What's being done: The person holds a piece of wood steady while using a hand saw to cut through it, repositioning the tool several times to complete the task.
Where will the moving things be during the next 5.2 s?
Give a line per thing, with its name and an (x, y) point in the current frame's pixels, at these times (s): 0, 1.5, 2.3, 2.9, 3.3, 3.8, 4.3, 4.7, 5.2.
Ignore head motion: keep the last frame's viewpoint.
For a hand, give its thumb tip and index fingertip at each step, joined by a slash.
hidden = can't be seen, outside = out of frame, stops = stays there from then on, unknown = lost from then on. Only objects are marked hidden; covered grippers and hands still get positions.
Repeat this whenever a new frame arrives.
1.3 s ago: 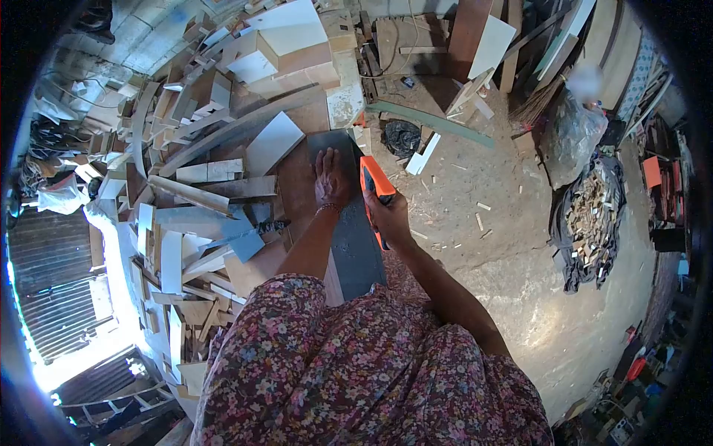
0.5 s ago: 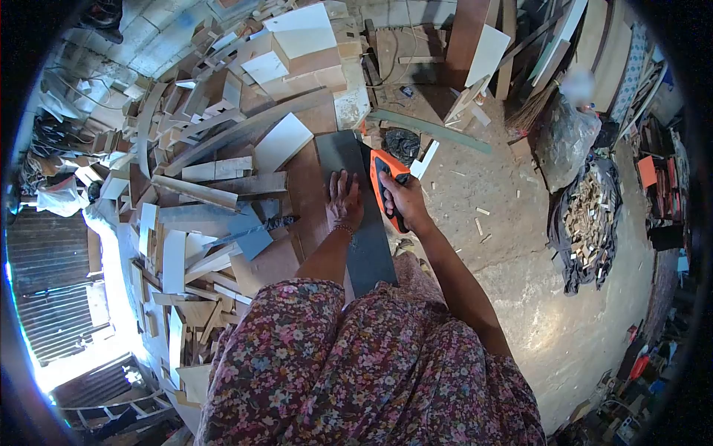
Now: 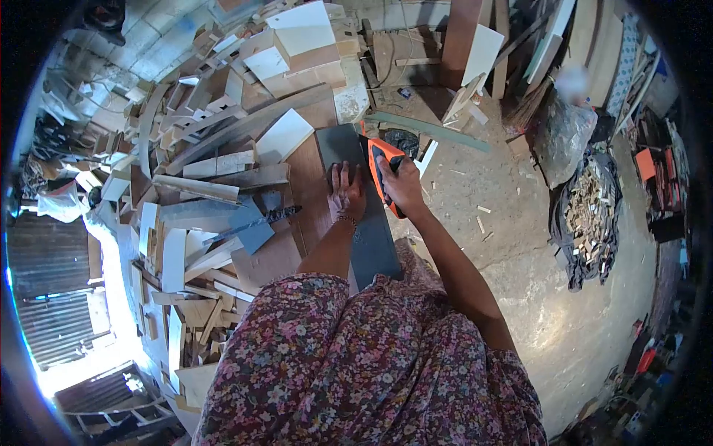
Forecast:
hand saw with orange handle: (380, 163) (387, 169) (385, 164) (396, 179) (393, 177) (381, 165) (379, 163) (390, 190) (381, 165)
left hand: (361, 185)/(359, 165) (355, 149)/(348, 132) (349, 130)/(337, 125) (351, 126)/(335, 120) stops
right hand: (379, 158)/(389, 168) (383, 175)/(389, 174) (381, 168)/(388, 170) (397, 193)/(403, 190) (393, 188)/(398, 188) (379, 182)/(386, 184) (377, 179)/(384, 180) (391, 212)/(397, 212) (381, 179)/(385, 181)

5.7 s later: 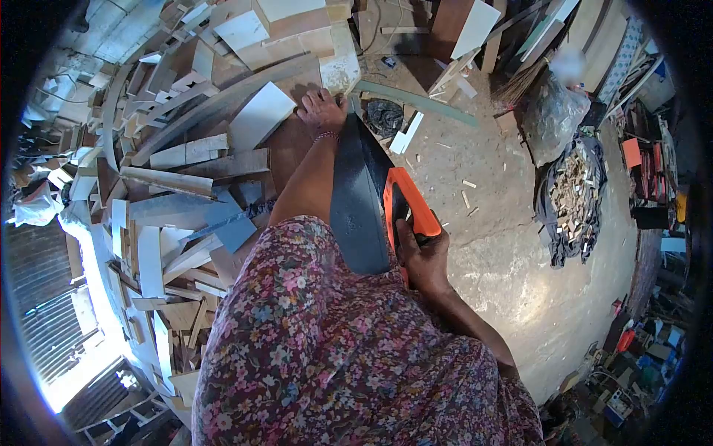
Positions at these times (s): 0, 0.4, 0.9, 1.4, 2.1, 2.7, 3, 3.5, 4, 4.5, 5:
hand saw with orange handle: (398, 195) (379, 152) (401, 195) (401, 192) (399, 186) (379, 150) (383, 153) (392, 157) (390, 141) (384, 144) (407, 195)
right hand: (401, 226)/(403, 222) (378, 170)/(382, 169) (401, 228)/(406, 226) (402, 224)/(406, 222) (397, 219)/(403, 213) (374, 170)/(379, 166) (379, 178)/(386, 171) (390, 179)/(394, 175) (387, 158)/(399, 156) (374, 162)/(385, 161) (402, 224)/(408, 220)

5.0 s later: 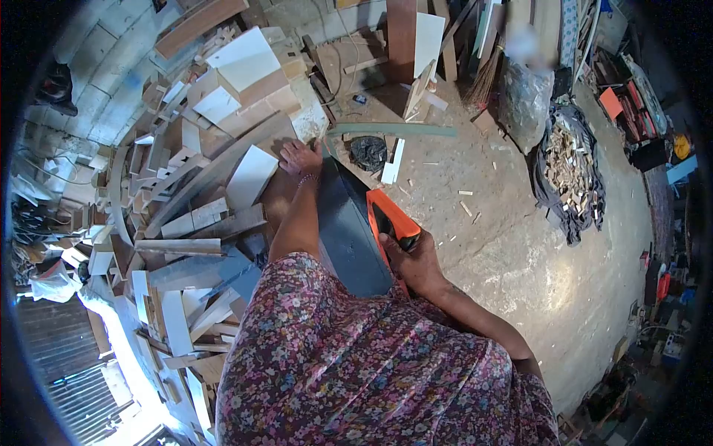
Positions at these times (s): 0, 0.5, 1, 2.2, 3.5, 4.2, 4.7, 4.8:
hand saw with orange handle: (380, 212) (352, 178) (375, 210) (359, 188) (361, 183) stops
right hand: (381, 238)/(388, 234) (354, 198)/(360, 191) (376, 240)/(380, 237) (365, 208)/(367, 207) (365, 202)/(366, 193) (368, 198)/(369, 201) stops

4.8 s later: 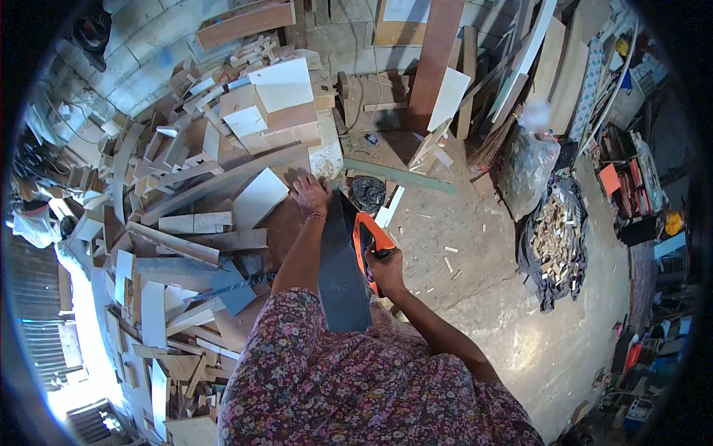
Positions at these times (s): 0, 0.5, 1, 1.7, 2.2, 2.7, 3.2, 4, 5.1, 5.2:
hand saw with orange handle: (364, 232) (364, 234) (364, 235) (376, 242) (400, 251) (403, 248) (395, 250) (388, 249) stops
left hand: (327, 183)/(308, 177) (326, 191)/(312, 182) (332, 208)/(319, 190) (324, 231)/(305, 221) (335, 248)/(321, 244) (345, 245)/(335, 238) (340, 250)/(330, 244) (336, 253)/(325, 247) stops
right hand: (367, 250)/(369, 251) (364, 253)/(366, 251) (361, 256)/(366, 250) (370, 255)/(373, 249) (399, 256)/(403, 258) (403, 255)/(407, 254) (400, 256)/(403, 254) (386, 253)/(391, 252) (381, 251)/(385, 253) (380, 250)/(384, 250)

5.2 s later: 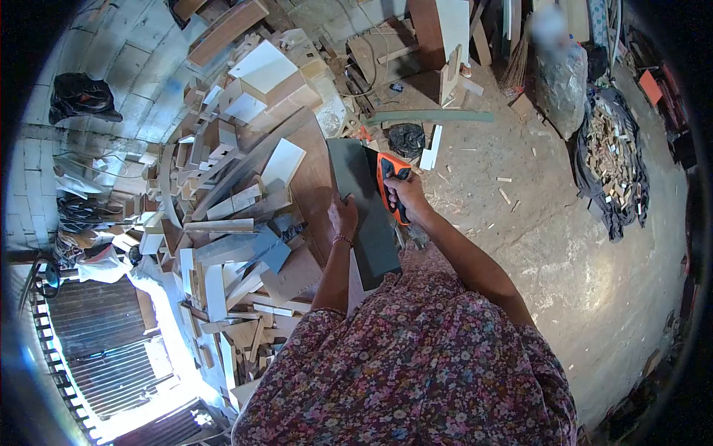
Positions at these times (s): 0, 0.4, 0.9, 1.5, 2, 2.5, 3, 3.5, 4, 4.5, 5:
hand saw with orange handle: (388, 176) (387, 173) (383, 175) (382, 172) (385, 173) (379, 171) (378, 168) (366, 172) (358, 173) (349, 162) (355, 165)
left hand: (350, 196)/(341, 195) (351, 196)/(343, 195) (350, 198)/(340, 198) (350, 196)/(341, 195) (352, 197)/(344, 197) (349, 195)/(342, 197) (350, 195)/(341, 198) (348, 198)/(345, 206) (346, 158)/(334, 143) (342, 146)/(328, 136) (342, 146)/(330, 137)
right hand: (385, 179)/(389, 179) (384, 180)/(389, 179) (380, 181)/(385, 180) (380, 179)/(385, 179) (382, 179)/(387, 180) (377, 180)/(382, 180) (372, 179)/(379, 179) (362, 185)/(368, 183) (355, 190)/(360, 186) (342, 181)/(355, 179) (347, 186)/(365, 177)

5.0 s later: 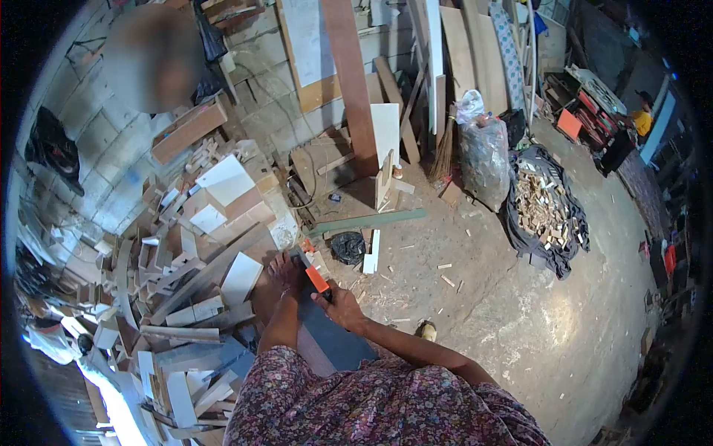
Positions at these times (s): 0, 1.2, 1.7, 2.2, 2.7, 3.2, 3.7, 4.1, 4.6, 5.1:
hand saw with orange handle: (315, 278) (323, 275) (319, 274) (315, 279) (313, 273) (317, 276) (315, 271) (320, 279) (330, 293) (319, 279)
dark grey wooden board: (323, 324) (321, 311) (321, 311) (322, 310) (321, 309) (323, 310) stops
left hand: (296, 260)/(285, 252) (295, 255)/(281, 252) (292, 250)/(280, 250) (293, 250)/(280, 248) (291, 251)/(279, 248) (295, 247)/(279, 246) stops
right hand: (311, 297)/(325, 287) (323, 281)/(331, 281) (321, 278)/(328, 282) (316, 291)/(325, 287) (313, 279)/(320, 276) (320, 286)/(325, 283) (313, 290)/(324, 284) (320, 288)/(327, 286) (336, 306)/(344, 300) (322, 291)/(330, 287)

